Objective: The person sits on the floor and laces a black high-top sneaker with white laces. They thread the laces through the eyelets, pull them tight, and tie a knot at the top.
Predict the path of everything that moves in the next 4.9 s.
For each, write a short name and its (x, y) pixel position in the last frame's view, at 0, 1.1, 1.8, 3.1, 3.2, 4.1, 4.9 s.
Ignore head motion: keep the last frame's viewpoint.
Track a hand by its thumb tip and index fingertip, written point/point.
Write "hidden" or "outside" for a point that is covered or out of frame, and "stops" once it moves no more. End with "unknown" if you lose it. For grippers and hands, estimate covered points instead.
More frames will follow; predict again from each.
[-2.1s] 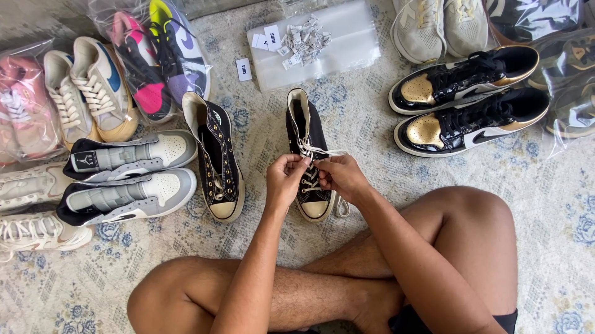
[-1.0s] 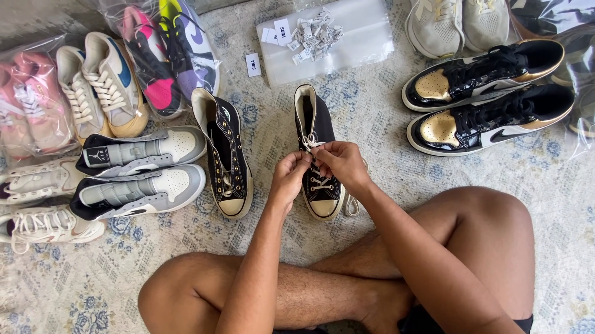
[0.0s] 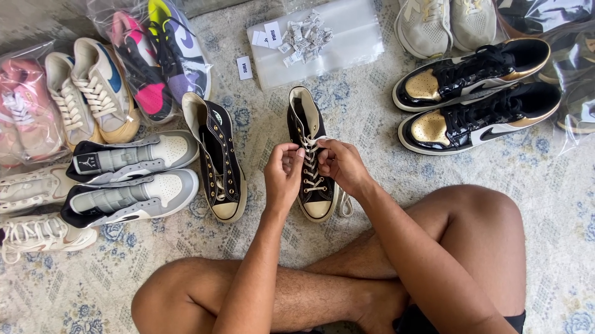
left hand: (302, 150)/(297, 150) (304, 144)/(305, 142) (304, 146)/(304, 144) (304, 140)/(301, 142) (304, 142)/(300, 143) (316, 174)/(322, 170) (321, 158)/(331, 155)
right hand: (321, 141)/(319, 146) (311, 152)/(324, 148) (324, 151)/(328, 151) (331, 159)/(333, 157) (328, 162)/(332, 152) (328, 157)/(327, 158) (322, 193)/(319, 189)

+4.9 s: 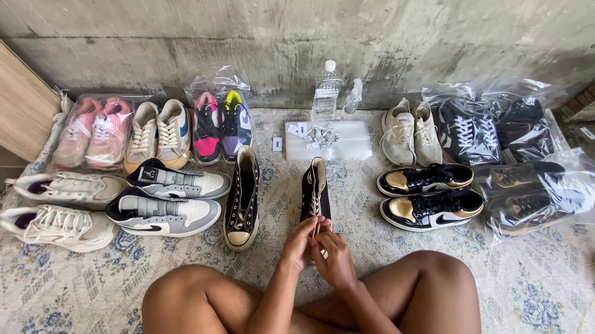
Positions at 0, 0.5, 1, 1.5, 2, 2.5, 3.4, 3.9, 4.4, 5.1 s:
white shoelace: (317, 221) (308, 228) (308, 235) (309, 238) (317, 222) (309, 196) (294, 194) (293, 198) (309, 210) (317, 225)
left hand: (317, 219)/(324, 219) (284, 214)/(292, 212) (298, 229)/(293, 219) (306, 235)/(303, 223) (311, 238)/(323, 213) (303, 189)/(307, 185) (258, 171)/(260, 167) (259, 175)/(261, 169) (289, 198)/(294, 196) (327, 262)/(327, 263)
right hand: (315, 245)/(313, 241) (327, 232)/(320, 241) (309, 268)/(306, 274) (309, 277)/(305, 281) (331, 220)/(326, 229) (316, 186)/(312, 194) (327, 214)/(322, 220) (324, 224)/(318, 227) (332, 218)/(335, 226) (336, 210)/(337, 216)

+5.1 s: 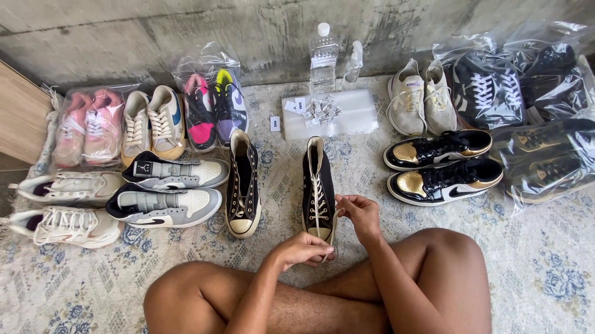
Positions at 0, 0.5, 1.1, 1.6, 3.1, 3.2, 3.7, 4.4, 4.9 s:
white shoelace: (319, 212) (316, 212) (321, 207) (312, 206) (316, 200) (317, 199) (318, 196) (316, 203) (312, 204)
left hand: (330, 250)/(330, 250) (297, 212)/(294, 210) (321, 211)/(319, 208) (307, 203)/(307, 206) (304, 208)/(303, 208) (303, 208)/(301, 208) (312, 211)/(314, 206) (301, 209)/(301, 207) (276, 189)/(283, 198)
right hand: (338, 196)/(340, 201) (333, 205)/(331, 200) (339, 204)/(336, 196) (316, 208)/(318, 205) (349, 194)/(346, 197) (350, 194)/(347, 197) (361, 194)/(360, 197) (361, 192)/(359, 194) (364, 190)/(363, 196)

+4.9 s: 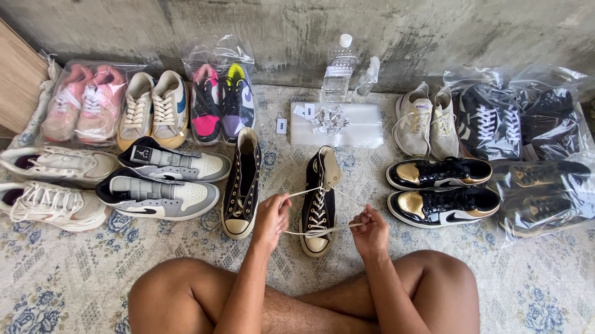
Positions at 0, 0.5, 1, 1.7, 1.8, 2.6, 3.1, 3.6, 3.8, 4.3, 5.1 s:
white shoelace: (318, 213) (320, 202) (324, 197) (318, 190) (311, 196) (328, 202) (322, 204) (325, 206) (326, 208) (326, 208) (323, 204)
left hand: (285, 194)/(290, 204) (282, 219)/(274, 209) (340, 212)/(335, 191) (327, 203)/(332, 193) (326, 197)/(331, 205) (322, 190)/(329, 193) (308, 184)/(317, 186) (314, 186)/(303, 170) (317, 189)/(317, 183) (307, 192)/(309, 179) (315, 197)/(317, 187)
right hand: (371, 206)/(369, 212) (386, 209)/(383, 218) (346, 240)/(347, 252) (337, 187)/(319, 176) (337, 200)/(319, 189) (342, 230)/(340, 215) (340, 235)/(346, 248) (346, 239)/(350, 245) (350, 243)/(350, 248) (356, 230)/(352, 240) (366, 221)/(361, 218)

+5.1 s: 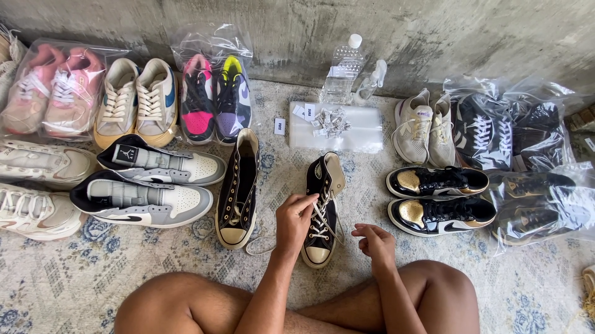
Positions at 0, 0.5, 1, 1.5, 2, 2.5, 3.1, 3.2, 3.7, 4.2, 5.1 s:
black high-top sneaker: (321, 210) (321, 210) (318, 217) (312, 220) (315, 219) (320, 211) (322, 208) (322, 207) (318, 211) (316, 213) (316, 216)
left hand: (314, 205)/(316, 195) (310, 205)/(317, 196) (313, 194)/(316, 185) (317, 191)/(322, 181) (319, 195)/(324, 185) (318, 199)/(324, 190) (318, 197)/(316, 189) (324, 196)/(313, 186) (298, 192)/(298, 193) (293, 193)/(292, 193) (289, 190)/(281, 178)
right hand: (363, 231)/(357, 226) (334, 199)/(337, 191) (338, 198)/(333, 197) (331, 202)/(326, 200) (331, 202)/(326, 201) (327, 200)/(323, 198) (321, 200)/(319, 198) (319, 199)/(318, 196) (319, 196)/(316, 195) (330, 190)/(327, 189) (325, 192)/(322, 192)

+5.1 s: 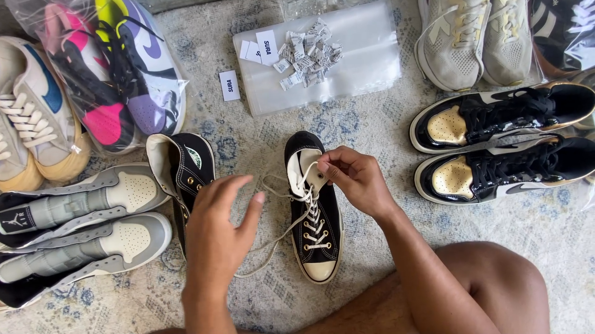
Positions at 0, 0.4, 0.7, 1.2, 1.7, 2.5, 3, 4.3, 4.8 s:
white shoelace: (308, 202) (312, 201) (310, 198) (313, 197) (310, 191) (322, 181) (325, 181) (314, 207) (318, 201)
left hand: (261, 197)/(248, 178) (309, 202)/(296, 199) (292, 201)/(289, 204) (288, 194)/(284, 197) (293, 195)/(289, 195) (297, 182)/(295, 174) (311, 185)/(292, 158) (304, 186)/(311, 155) (310, 199)/(296, 147)
right hand: (321, 168)/(317, 166) (325, 166)/(321, 166) (326, 164)/(322, 166) (366, 169)/(358, 171) (386, 180)/(385, 190) (366, 219)/(369, 225) (369, 232)/(378, 235) (318, 176)/(324, 179) (326, 186)/(331, 188)

